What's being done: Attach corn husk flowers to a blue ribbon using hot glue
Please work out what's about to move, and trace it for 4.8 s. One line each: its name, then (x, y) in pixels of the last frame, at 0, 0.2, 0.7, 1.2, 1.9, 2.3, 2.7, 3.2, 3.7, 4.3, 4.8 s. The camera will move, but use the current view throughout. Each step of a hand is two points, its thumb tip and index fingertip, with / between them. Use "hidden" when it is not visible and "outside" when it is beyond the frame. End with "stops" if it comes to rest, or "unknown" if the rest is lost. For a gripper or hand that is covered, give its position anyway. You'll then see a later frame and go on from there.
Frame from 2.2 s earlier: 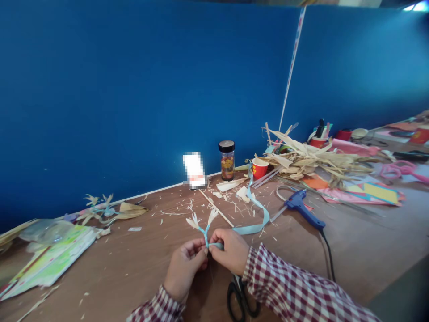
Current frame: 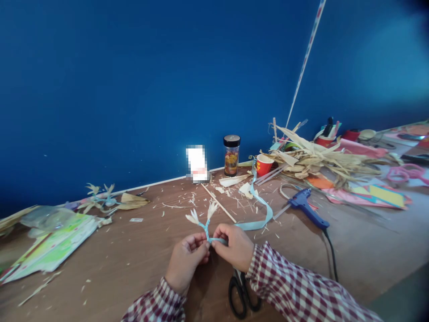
corn husk flower sprig: (206, 227) (206, 228) (206, 227) (206, 226) (203, 229) (196, 232) (186, 231) (188, 233) (188, 233) (188, 234) (188, 237)
light blue ribbon: (265, 222) (265, 221) (265, 221) (266, 222) (266, 221) (265, 221) (255, 227) (250, 225) (249, 225) (250, 225) (231, 229)
blue hot glue gun: (304, 203) (304, 203) (304, 203) (304, 203) (304, 203) (304, 203) (304, 203) (303, 201) (303, 201) (341, 194) (261, 222)
left hand: (212, 242)/(210, 237) (212, 241)/(210, 236) (211, 241)/(210, 236) (212, 241)/(210, 236) (207, 236)/(205, 235) (200, 239)/(198, 241) (192, 237)/(188, 237) (194, 240)/(191, 240) (194, 246)/(190, 239) (194, 244)/(190, 240) (194, 241)/(190, 244)
right hand: (216, 242)/(217, 243) (215, 242)/(217, 243) (216, 243)/(217, 244) (215, 239)/(215, 240) (216, 240)/(215, 237) (215, 242)/(214, 240) (227, 255)/(224, 250) (308, 221)/(304, 216) (309, 215)/(313, 210) (350, 206)/(349, 201) (270, 237)/(266, 244)

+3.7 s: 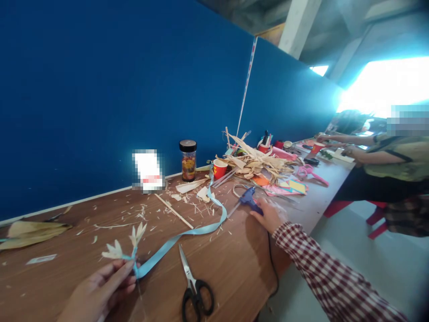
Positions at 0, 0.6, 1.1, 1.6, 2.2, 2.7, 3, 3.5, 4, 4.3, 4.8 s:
corn husk flower sprig: (132, 257) (133, 258) (132, 262) (130, 269) (129, 275) (128, 276) stops
light blue ribbon: (205, 230) (206, 230) (186, 238) (214, 214) (215, 216) (204, 234) (199, 235) stops
blue hot glue gun: (250, 199) (273, 190) (210, 228) (177, 255) (163, 264) (158, 275) (154, 281) (152, 280) (155, 281) (158, 273) (156, 278)
left hand: (139, 271)/(135, 264) (140, 269)/(136, 264) (139, 265)/(134, 271) (122, 276)/(120, 287) outside/(142, 304) outside/(141, 302) outside/(141, 301) stops
right hand: (253, 210)/(256, 206) (277, 199)/(277, 195) (220, 238)/(218, 246) (188, 264)/(190, 277) (178, 271)/(181, 282) (172, 278)/(180, 297) (167, 284)/(180, 299) (166, 282)/(174, 294) (166, 288)/(175, 299) (169, 278)/(180, 297) (169, 281)/(178, 297)

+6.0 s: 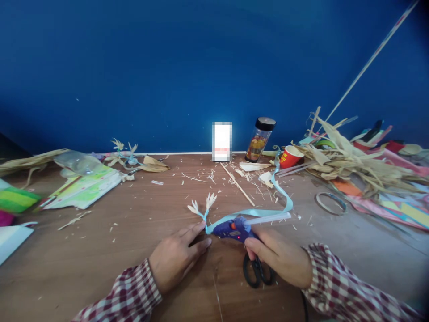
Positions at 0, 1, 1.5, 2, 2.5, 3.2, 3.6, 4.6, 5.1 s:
corn husk flower sprig: (204, 216) (204, 217) (205, 216) (204, 216) (205, 216) (205, 216) (209, 207) (208, 204) (210, 208)
light blue ribbon: (267, 212) (271, 213) (268, 213) (259, 211) (268, 213) (282, 215) (283, 216) (287, 209) (286, 210)
blue hot glue gun: (236, 230) (234, 227) (236, 229) (295, 213) (336, 203) (340, 207) stops
right hand: (247, 237)/(251, 254) (245, 235)/(249, 251) (246, 238)/(250, 255) (311, 226)/(302, 213) (347, 215)/(350, 201) (216, 208)/(217, 217) (214, 199)/(216, 208) (218, 221)/(219, 224) (218, 223)/(219, 227)

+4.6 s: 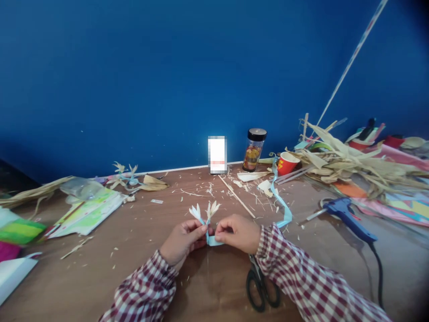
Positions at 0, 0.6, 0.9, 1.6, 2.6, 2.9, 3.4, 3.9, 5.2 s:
left hand: (209, 227)/(209, 231) (215, 231)/(211, 238) stops

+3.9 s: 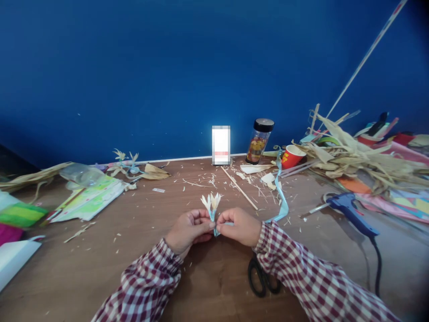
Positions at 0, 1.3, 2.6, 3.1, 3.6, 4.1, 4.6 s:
corn husk flower sprig: (212, 213) (212, 214) (213, 210) (218, 206) (219, 206) (219, 206) (216, 210)
left hand: (217, 224)/(212, 216) (218, 222)/(210, 218) (219, 218)/(211, 212) (222, 220)/(219, 228) (221, 220)/(221, 229) (226, 225)/(223, 232) (219, 216)/(216, 216)
right hand: (218, 228)/(219, 232) (218, 227)/(218, 233) (217, 212)/(216, 214) (222, 204)/(220, 206) (222, 203)/(220, 204) (222, 204)/(220, 205) (219, 208)/(218, 210)

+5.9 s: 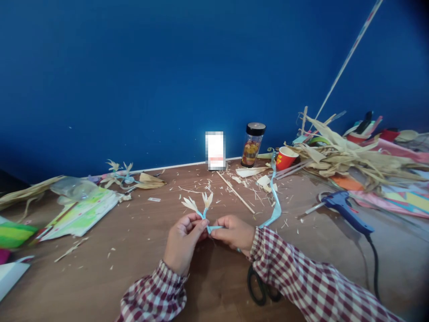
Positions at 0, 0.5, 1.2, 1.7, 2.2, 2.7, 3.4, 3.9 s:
corn husk flower sprig: (203, 214) (202, 213) (215, 214) (215, 213) (217, 211) (217, 209) (215, 212) (210, 215)
left hand: (208, 221)/(204, 218) (207, 220)/(203, 218) (219, 228)/(216, 230) (222, 233)/(220, 240) (219, 228)/(223, 233) (222, 230)/(222, 237) (223, 231)/(223, 239) (218, 227)/(216, 231)
right hand: (210, 233)/(214, 238) (211, 232)/(213, 236) (216, 210)/(214, 213) (217, 211)/(214, 212) (219, 208)/(216, 209) (219, 208)/(216, 209) (217, 211)/(214, 211) (215, 217)/(212, 220)

